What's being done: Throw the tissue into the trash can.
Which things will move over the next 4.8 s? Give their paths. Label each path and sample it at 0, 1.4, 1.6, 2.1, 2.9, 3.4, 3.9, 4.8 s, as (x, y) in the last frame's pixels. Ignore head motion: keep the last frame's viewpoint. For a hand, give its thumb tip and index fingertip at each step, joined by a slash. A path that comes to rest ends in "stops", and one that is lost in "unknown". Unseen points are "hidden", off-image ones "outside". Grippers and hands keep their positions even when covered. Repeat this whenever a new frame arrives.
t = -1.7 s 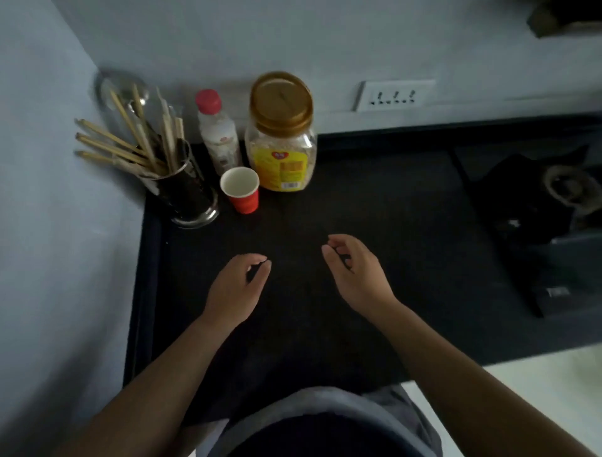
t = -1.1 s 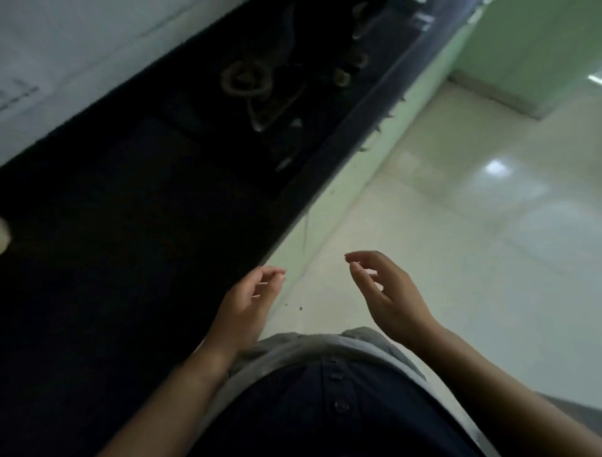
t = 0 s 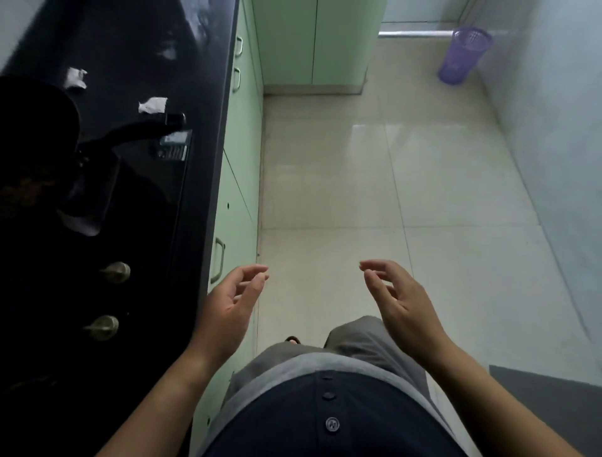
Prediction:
flat crumpled white tissue: (152, 106) (152, 106) (152, 106) (152, 106) (155, 107) (80, 72) (85, 90) (223, 15)
left hand: (262, 278)/(271, 270) outside outside (167, 47)/(162, 61) (161, 123)/(146, 140) (117, 102)/(100, 111) (112, 103)/(94, 111) (160, 38)/(138, 42)
right hand: (367, 271)/(357, 265) outside outside outside (155, 107)/(149, 116) (78, 75)/(71, 76) (85, 88)/(69, 94) (169, 28)/(170, 34)

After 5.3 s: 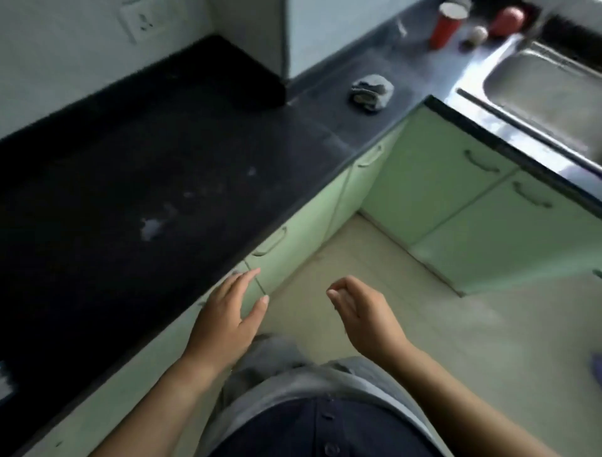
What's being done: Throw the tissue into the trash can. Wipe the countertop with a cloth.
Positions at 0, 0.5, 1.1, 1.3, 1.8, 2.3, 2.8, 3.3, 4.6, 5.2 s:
flat crumpled white tissue: (346, 299) outside outside outside outside outside outside outside outside hidden
left hand: (267, 298)/(263, 267) (597, 451)/(584, 423) outside outside outside outside outside outside outside outside
right hand: (327, 291)/(329, 295) outside outside outside outside outside outside outside outside outside

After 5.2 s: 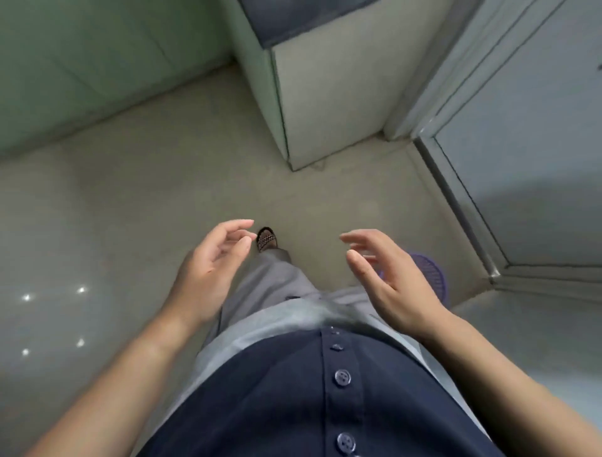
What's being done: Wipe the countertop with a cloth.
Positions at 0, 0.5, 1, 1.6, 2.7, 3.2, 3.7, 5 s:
left hand: (248, 240)/(258, 225) (11, 152)/(40, 148) outside outside outside outside outside outside
right hand: (350, 253)/(339, 241) (84, 121)/(105, 124) outside outside outside outside outside outside

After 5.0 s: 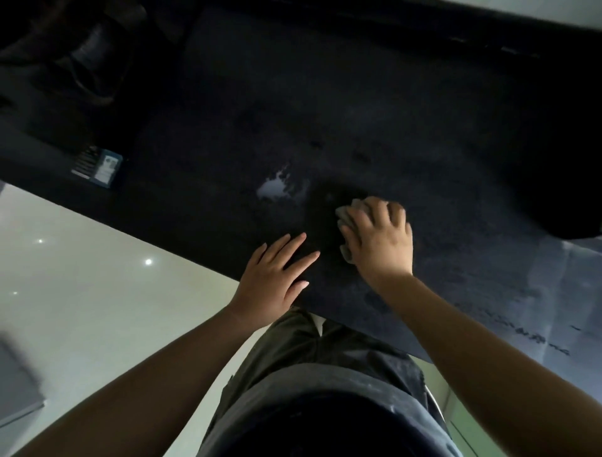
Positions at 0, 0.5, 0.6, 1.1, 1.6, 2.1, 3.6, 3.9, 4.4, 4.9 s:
gray cleaning cloth: (350, 222) (339, 205) (327, 224) (280, 194) (274, 166) (247, 151) (226, 175) (292, 138) (285, 121) (218, 152)
left hand: (304, 281)/(313, 253) (284, 243)/(292, 218) (263, 221)/(270, 200) (208, 166)/(223, 144) stops
right hand: (347, 228)/(356, 209) (339, 206)/(352, 193) (329, 228)/(341, 213) (292, 198)/(307, 192) (282, 169)/(299, 164) (258, 162)/(269, 154) (236, 186)/(251, 175) (302, 142)/(318, 139) (297, 128)/(309, 120) (228, 172)/(237, 160)

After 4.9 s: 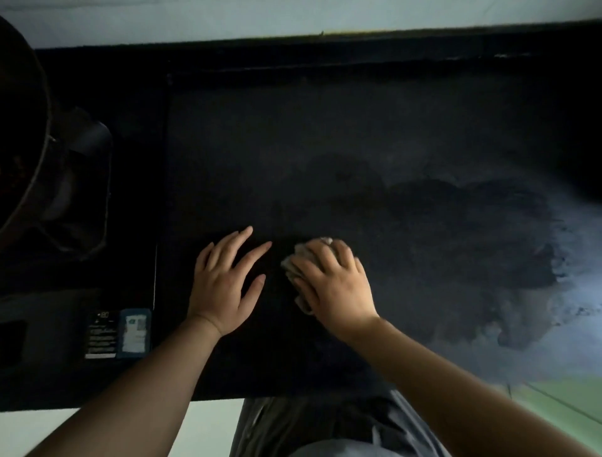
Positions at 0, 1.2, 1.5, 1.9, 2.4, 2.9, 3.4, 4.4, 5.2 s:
gray cleaning cloth: (300, 267) (299, 316) (331, 226) (287, 260) (301, 333) (308, 337) outside outside outside
left hand: (262, 274)/(266, 243) (239, 310)/(248, 278) (239, 309)/(247, 276) (240, 310)/(248, 277) (239, 311)/(248, 279) (242, 343)/(246, 304) (385, 442)/(375, 375) outside outside
right hand: (298, 276)/(295, 256) (301, 318)/(313, 301) (328, 226)/(341, 211) (283, 262)/(294, 246) (300, 337)/(310, 316) (303, 338)/(313, 316) (479, 455)/(485, 428) outside outside

